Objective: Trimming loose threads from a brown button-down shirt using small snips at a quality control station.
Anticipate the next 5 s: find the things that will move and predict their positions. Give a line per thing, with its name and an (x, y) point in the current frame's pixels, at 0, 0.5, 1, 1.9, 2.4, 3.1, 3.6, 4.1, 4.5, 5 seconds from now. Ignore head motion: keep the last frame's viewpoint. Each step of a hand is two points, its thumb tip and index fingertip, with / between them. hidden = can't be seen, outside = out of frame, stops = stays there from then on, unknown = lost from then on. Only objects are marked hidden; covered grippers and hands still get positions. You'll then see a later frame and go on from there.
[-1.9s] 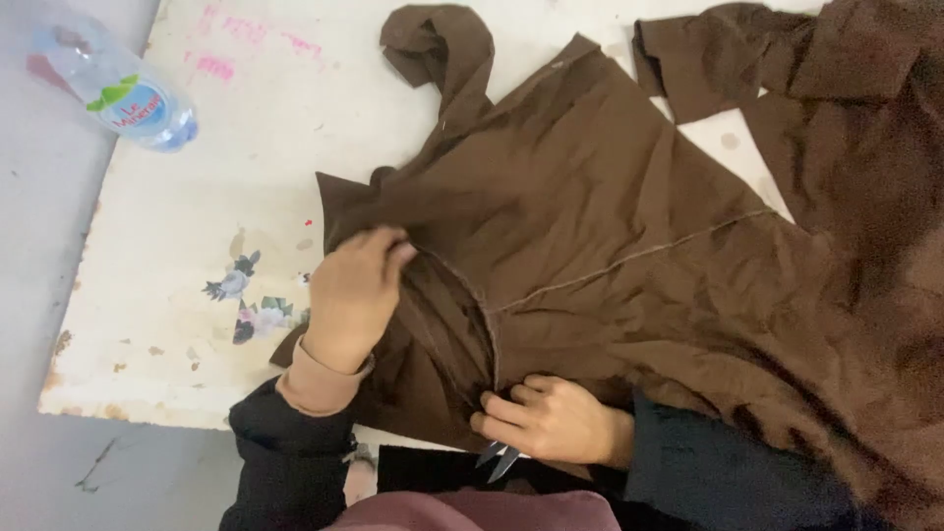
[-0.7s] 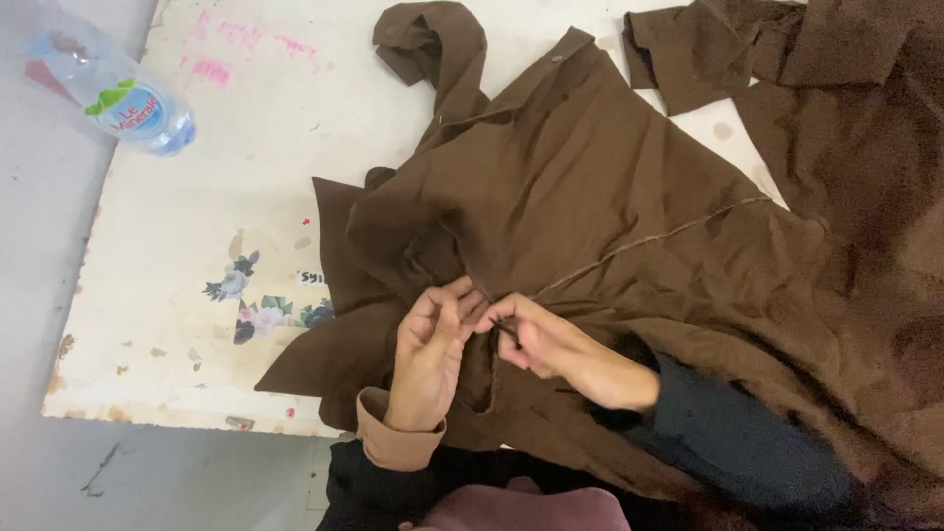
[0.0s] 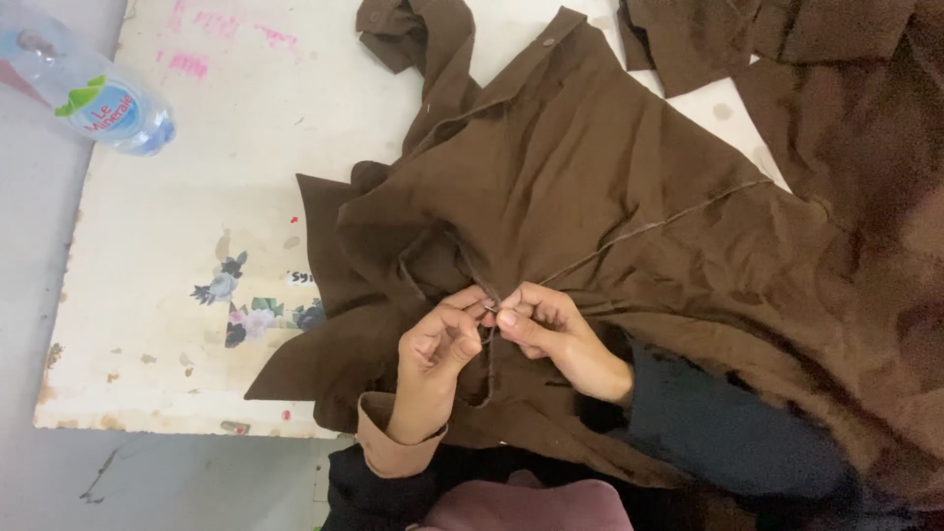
brown button-down shirt: (583, 258) (571, 258) (597, 267) (597, 272) (553, 300) (568, 295) (580, 262) (583, 334) (571, 317) (558, 323)
small thread snips: (509, 327) (617, 307) (581, 363) (561, 386) (761, 237) (870, 236) outside (865, 287) (735, 298) (753, 308)
left hand: (475, 336)/(480, 343) (525, 329)/(490, 313) (519, 349)/(517, 348) (476, 297)/(481, 312) (326, 332)/(344, 356) (352, 346)/(363, 352) (440, 297)/(411, 289) (474, 471)/(470, 463) (499, 338)/(451, 258) (478, 371)/(449, 290)
right hand: (503, 314)/(496, 332) (575, 301)/(568, 281) (533, 340)/(529, 315) (553, 360)/(535, 351) (730, 214)/(745, 227) (836, 200)/(826, 225) (909, 219)/(917, 217) (923, 457)/(901, 359) (734, 293)/(726, 247) (741, 303)/(740, 252)

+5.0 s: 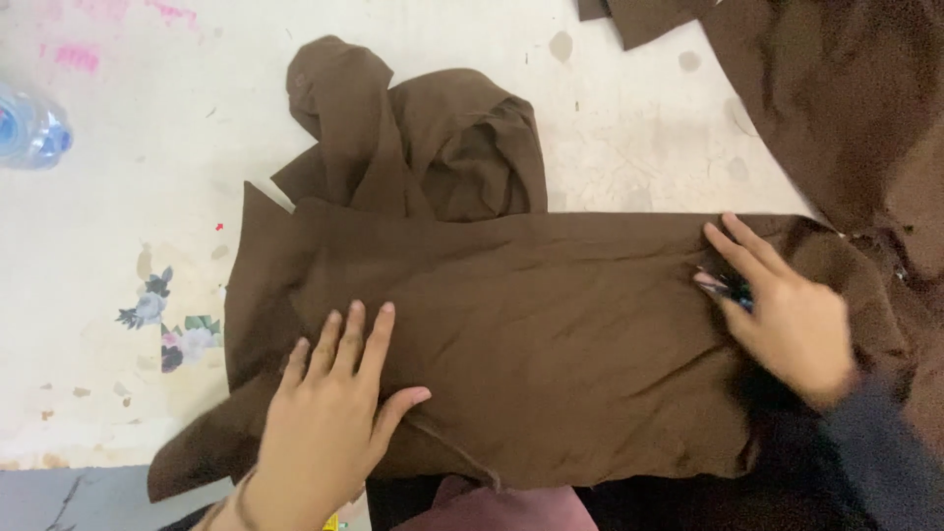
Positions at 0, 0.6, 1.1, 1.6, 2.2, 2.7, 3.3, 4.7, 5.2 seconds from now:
brown button-down shirt: (516, 324) (487, 306) (447, 293) (431, 295) (430, 290) (461, 319) (505, 357) (529, 418) (585, 297)
small thread snips: (727, 289) (600, 255) (600, 255) (603, 248) (612, 226) (724, 237) (871, 264) (721, 325) (879, 344)
left hand: (429, 387)/(389, 303) (384, 232)/(380, 169) (295, 189)/(262, 169) (267, 193)/(233, 228) (279, 207)/(236, 222) (149, 184)/(112, 240) (211, 187)/(155, 151) (505, 399)/(426, 432) (357, 156)/(334, 180)
right hand: (714, 284)/(712, 228) (630, 259)/(564, 204) (618, 260)/(559, 202) (595, 232)/(563, 191) (589, 234)/(590, 213) (683, 254)/(681, 228) (784, 265)/(777, 280) (655, 342)/(653, 344) unknown

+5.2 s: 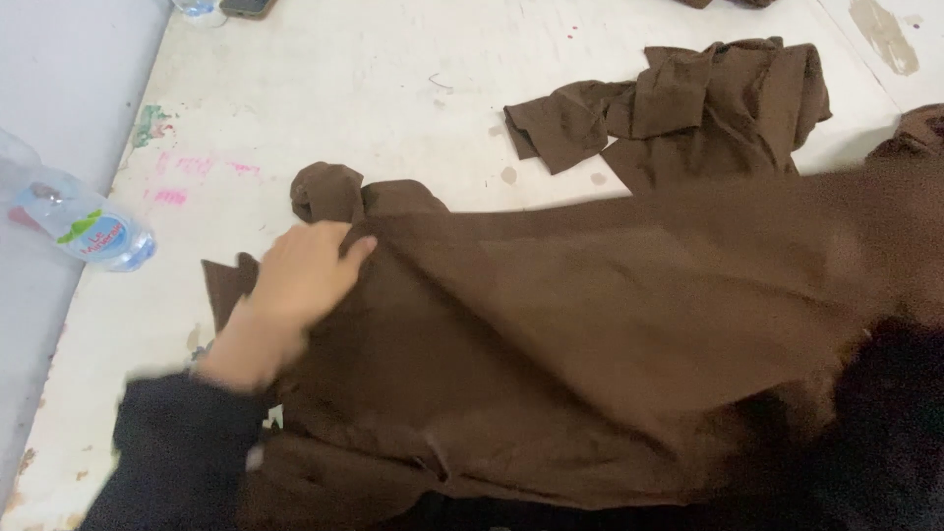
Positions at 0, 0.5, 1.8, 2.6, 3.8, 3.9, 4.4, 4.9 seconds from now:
brown button-down shirt: (546, 339) (496, 280) (521, 290) (519, 285) (508, 285) (508, 283) (481, 284) (459, 282)
small thread snips: (737, 327) (850, 332) (619, 353) (605, 324) (607, 331) (606, 341) (576, 336) (544, 347)
left hand: (370, 241)/(351, 261) (183, 218)/(171, 183) (572, 347)/(566, 328) (558, 340)/(558, 323) (563, 337)/(563, 325) (536, 337)/(543, 333) (495, 319)/(485, 298) (486, 321)/(473, 300)

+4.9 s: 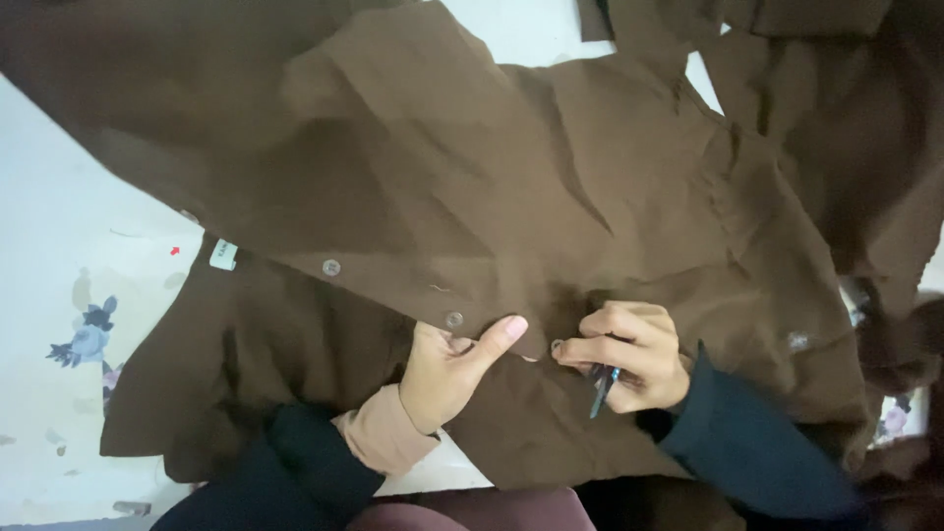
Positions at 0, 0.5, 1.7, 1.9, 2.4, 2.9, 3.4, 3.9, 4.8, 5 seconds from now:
brown button-down shirt: (487, 258) (497, 259) (478, 259) (471, 271) (470, 263) (475, 252) (464, 256) (472, 260) (483, 255) (489, 256)
small thread snips: (603, 385) (609, 329) (582, 436) (586, 430) (549, 348) (521, 340) (520, 336) (529, 403) (522, 340) (526, 358)
left hand: (520, 321)/(501, 281) (507, 319)/(493, 282) (430, 273)/(423, 239) (446, 283)/(447, 241) (469, 295)/(452, 251) (482, 307)/(468, 272) (480, 309)/(477, 307) (483, 306)/(477, 284) (486, 306)/(465, 270) (491, 312)/(476, 278)
right hand: (573, 351)/(558, 360) (593, 352)/(594, 298) (535, 432)/(590, 408) (530, 403)/(520, 370) (510, 385)/(513, 300) (517, 352)/(504, 327) (512, 350)/(515, 328) (540, 381)/(499, 364) (539, 344)/(524, 323) (499, 362)/(501, 316)

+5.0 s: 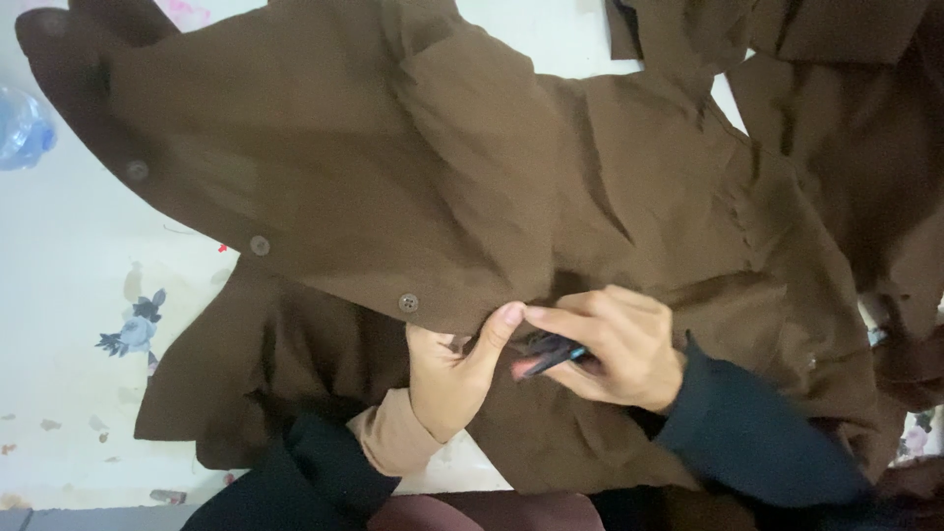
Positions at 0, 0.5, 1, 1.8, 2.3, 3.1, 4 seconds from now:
brown button-down shirt: (516, 258) (503, 266) (503, 275) (495, 264) (527, 277) (521, 264) (530, 251)
small thread snips: (552, 354) (601, 401) (573, 347) (549, 363) (533, 384) (540, 329) (489, 360)
left hand: (517, 312)/(503, 279) (444, 283)/(428, 235) (470, 295)/(450, 273) (469, 309)/(441, 255) (457, 290)/(456, 316) (457, 286)/(452, 287) (490, 315)/(484, 327)
right hand: (526, 358)/(529, 313) (555, 374)/(534, 347) (543, 360)/(563, 307) (537, 354)/(526, 310) (503, 335)/(484, 328) (515, 363)/(530, 286) (467, 376)/(457, 357)

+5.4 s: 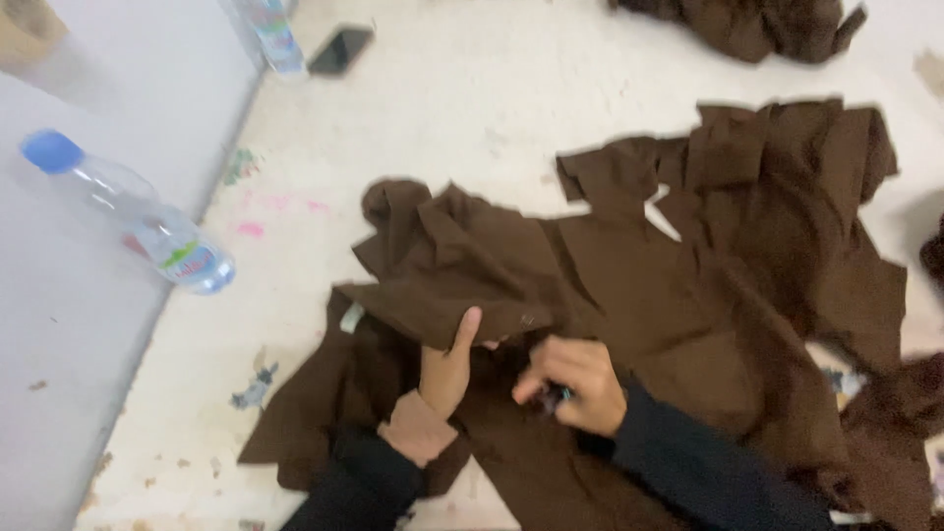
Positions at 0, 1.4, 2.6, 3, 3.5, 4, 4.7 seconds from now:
brown button-down shirt: (553, 339) (532, 303) (535, 322) (537, 340) (542, 344) (530, 341) (463, 324)
small thread snips: (552, 395) (525, 366) (526, 394) (582, 346) (701, 362) (720, 380) (704, 396)
left hand: (470, 302)/(491, 326) (485, 320)/(521, 328) (463, 407)/(458, 444) (476, 415)/(467, 443) (296, 327)/(240, 329) (419, 323)/(425, 283) unknown
right hand: (528, 381)/(518, 392) (500, 341)/(493, 341) (486, 379)/(485, 354) (549, 329)/(547, 351) (678, 344)/(641, 320) (706, 373)/(686, 366) (664, 378)/(653, 374)

